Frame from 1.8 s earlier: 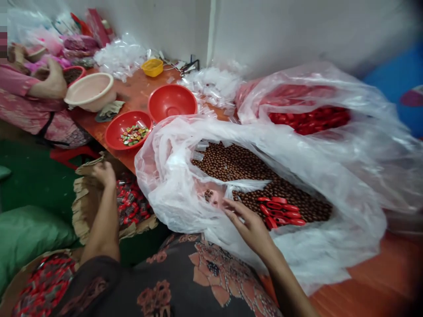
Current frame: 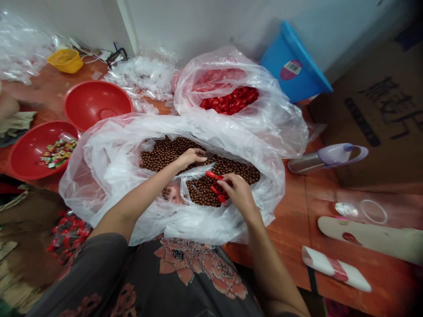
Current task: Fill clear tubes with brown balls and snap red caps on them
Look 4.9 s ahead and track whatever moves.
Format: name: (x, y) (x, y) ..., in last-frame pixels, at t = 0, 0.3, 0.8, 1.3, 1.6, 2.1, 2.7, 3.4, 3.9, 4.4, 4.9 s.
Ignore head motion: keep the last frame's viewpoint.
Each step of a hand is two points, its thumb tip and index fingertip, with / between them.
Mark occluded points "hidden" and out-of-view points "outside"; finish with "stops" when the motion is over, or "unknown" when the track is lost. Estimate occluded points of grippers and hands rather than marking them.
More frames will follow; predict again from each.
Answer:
clear plastic tube: (206, 157) (197, 160) (184, 186) (189, 183) (192, 188) (191, 191) (191, 194) (187, 201) (174, 192) (178, 195) (181, 196)
red flip cap: (214, 176) (221, 171) (205, 179) (209, 178) (205, 177) (203, 180) (192, 186) (186, 191) (174, 179) (178, 185) (183, 187)
left hand: (208, 160)/(207, 155) (198, 169)/(195, 162) (183, 196)/(184, 182) (185, 191)/(187, 180) (188, 197)/(190, 189) (188, 199)/(191, 193) (187, 197)/(189, 190) (183, 182)/(192, 181) (164, 171)/(179, 174) (171, 175)/(187, 179) (178, 177)/(191, 176)
right hand: (219, 180)/(222, 183) (224, 179)/(225, 169) (202, 188)/(202, 183) (206, 185)/(205, 174) (202, 186)/(203, 172) (204, 186)/(208, 184) (197, 197)/(188, 184) (183, 208)/(181, 187) (192, 162)/(188, 162) (175, 183)/(172, 182) (196, 186)/(194, 184)

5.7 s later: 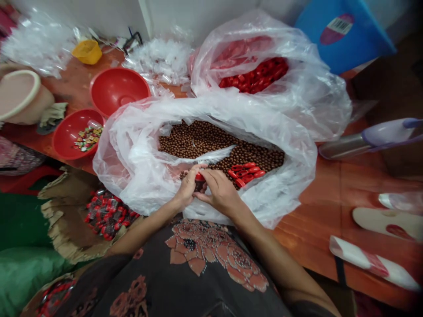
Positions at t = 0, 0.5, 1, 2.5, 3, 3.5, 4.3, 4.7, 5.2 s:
clear plastic tube: (200, 185) (190, 177) stops
red flip cap: (199, 177) (189, 168) stops
clear plastic tube: hidden hidden (191, 135) (206, 145) (224, 141) (219, 144) (213, 164) (216, 167) (215, 169)
red flip cap: hidden hidden (232, 169) (244, 155) (248, 162) (247, 158) (224, 161) (221, 158) (222, 161)
left hand: (197, 167)/(208, 166) (166, 135)/(170, 135) (187, 132)/(192, 126) (203, 151)/(204, 146) (221, 144)/(224, 142) (216, 147)/(217, 143) (210, 168)/(212, 160) (214, 170)/(213, 163) (214, 174)/(213, 166)
right hand: (197, 190)/(197, 171) (210, 180)/(207, 174) (237, 169)/(237, 168) (237, 162)/(243, 148) (245, 168)/(254, 150) (247, 162)/(250, 149) (231, 160)/(222, 157) (212, 176)/(222, 151) (222, 171)/(220, 156)

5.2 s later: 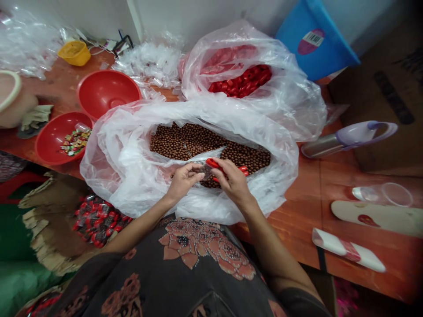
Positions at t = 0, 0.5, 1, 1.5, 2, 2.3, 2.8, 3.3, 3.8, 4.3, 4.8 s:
clear plastic tube: (206, 171) (209, 170) (208, 172) (203, 181) (199, 180) (202, 182) (193, 189) (183, 179) stops
red flip cap: (212, 163) (216, 163) (213, 165) (204, 173) (203, 172) (203, 171) (196, 178) (182, 172) stops
clear plastic tube: hidden hidden hidden hidden hidden hidden hidden (179, 123) (195, 138) (218, 142) (212, 142)
red flip cap: hidden hidden hidden hidden hidden hidden hidden hidden hidden (236, 175) (230, 164)
left hand: (205, 175)/(204, 168) (207, 175)/(206, 168) (205, 176)/(205, 169) (204, 162)/(214, 164) (196, 157)/(212, 164) (200, 158)/(212, 164) (192, 156)/(195, 163) (177, 125)/(182, 124) (195, 139)/(193, 135) (217, 144)/(214, 141) (211, 149)/(214, 141)
right hand: (212, 172)/(210, 158) (221, 170)/(214, 160) (217, 173)/(212, 161) (199, 189)/(202, 167) (213, 173)/(215, 159) (195, 189)/(201, 162) (188, 194)/(191, 174) (211, 176)/(207, 168) (235, 171)/(234, 165) (239, 171)/(236, 168) (239, 166)/(235, 165)

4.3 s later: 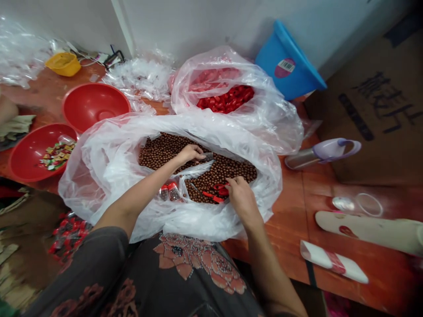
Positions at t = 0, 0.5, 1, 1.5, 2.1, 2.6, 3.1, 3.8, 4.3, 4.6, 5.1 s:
clear plastic tube: (207, 156) (200, 156) (188, 172) (193, 182) (193, 189) (195, 190) (191, 196) (191, 200) (178, 199) (172, 199) (170, 200)
red flip cap: (225, 188) (218, 179) (208, 169) (203, 171) (199, 180) (200, 181) (193, 185) (193, 189) (181, 188) (172, 190) (173, 192)
clear plastic tube: hidden hidden hidden hidden hidden hidden hidden hidden hidden (157, 136) (176, 151)
left hand: (206, 158)/(203, 154) (200, 164)/(202, 155) (189, 180)/(190, 169) (192, 189)/(196, 182) (193, 196)/(197, 189) (199, 196)/(199, 188) (187, 177)/(198, 174) (193, 179)/(201, 190) (174, 159)/(176, 162) (152, 140)/(158, 136) (180, 148)/(179, 143)
right hand: (228, 185)/(225, 181) (226, 181)/(224, 179) (211, 178)/(209, 169) (211, 180)/(207, 169) (211, 190)/(199, 186) (195, 198)/(197, 176) (190, 204)/(195, 181) (184, 208)/(191, 182) (175, 207)/(179, 187) (167, 216)/(170, 189) (214, 189)/(210, 183)

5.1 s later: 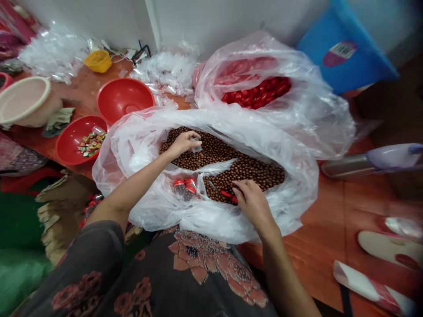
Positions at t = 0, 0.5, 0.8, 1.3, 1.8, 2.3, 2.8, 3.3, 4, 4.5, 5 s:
clear plastic tube: (196, 145) (220, 151) (231, 153) (220, 154) (206, 168) (213, 180) (215, 186) (216, 188) (211, 191) (208, 191) (206, 186)
red flip cap: (228, 195) (228, 195) (228, 195) (221, 199) (225, 190) (234, 183) (221, 184) (223, 186) (219, 188) (216, 188) (209, 181)
left hand: (201, 143)/(201, 138) (222, 150)/(215, 149) (231, 154)/(228, 151) (216, 159)/(215, 155) (206, 174)/(207, 165) (212, 185)/(212, 176) (214, 190)/(218, 180) (215, 191)/(217, 181) (211, 169)/(222, 188) (210, 166)/(217, 185) (206, 164)/(221, 169)
right hand: (235, 188)/(231, 181) (229, 193)/(227, 185) (226, 192)/(221, 186) (219, 202)/(217, 197) (223, 189)/(220, 187) (241, 180)/(245, 171) (227, 188)/(224, 180) (215, 197)/(221, 179) (224, 187)/(217, 183) (205, 202)/(211, 178) (218, 190)/(224, 172)

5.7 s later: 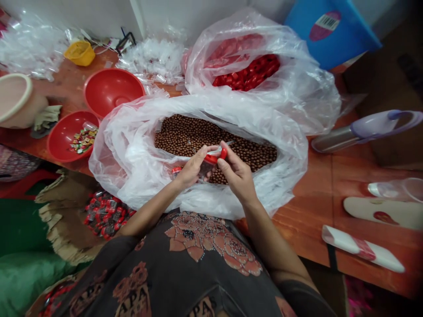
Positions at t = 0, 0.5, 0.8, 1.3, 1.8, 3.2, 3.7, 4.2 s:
clear plastic tube: (206, 168) (208, 169) (208, 174) (197, 172) hidden hidden hidden hidden
left hand: (207, 147)/(220, 149) (211, 145)/(219, 157) (209, 154)/(219, 154) (175, 159)/(177, 165) (191, 184)/(188, 172) unknown
right hand: (219, 162)/(221, 141) (199, 175)/(210, 146) (200, 179)/(206, 155) (201, 180)/(198, 169) (187, 192)/(187, 165) (163, 194)/(155, 180) (192, 175)/(185, 166) (231, 112)/(229, 87)

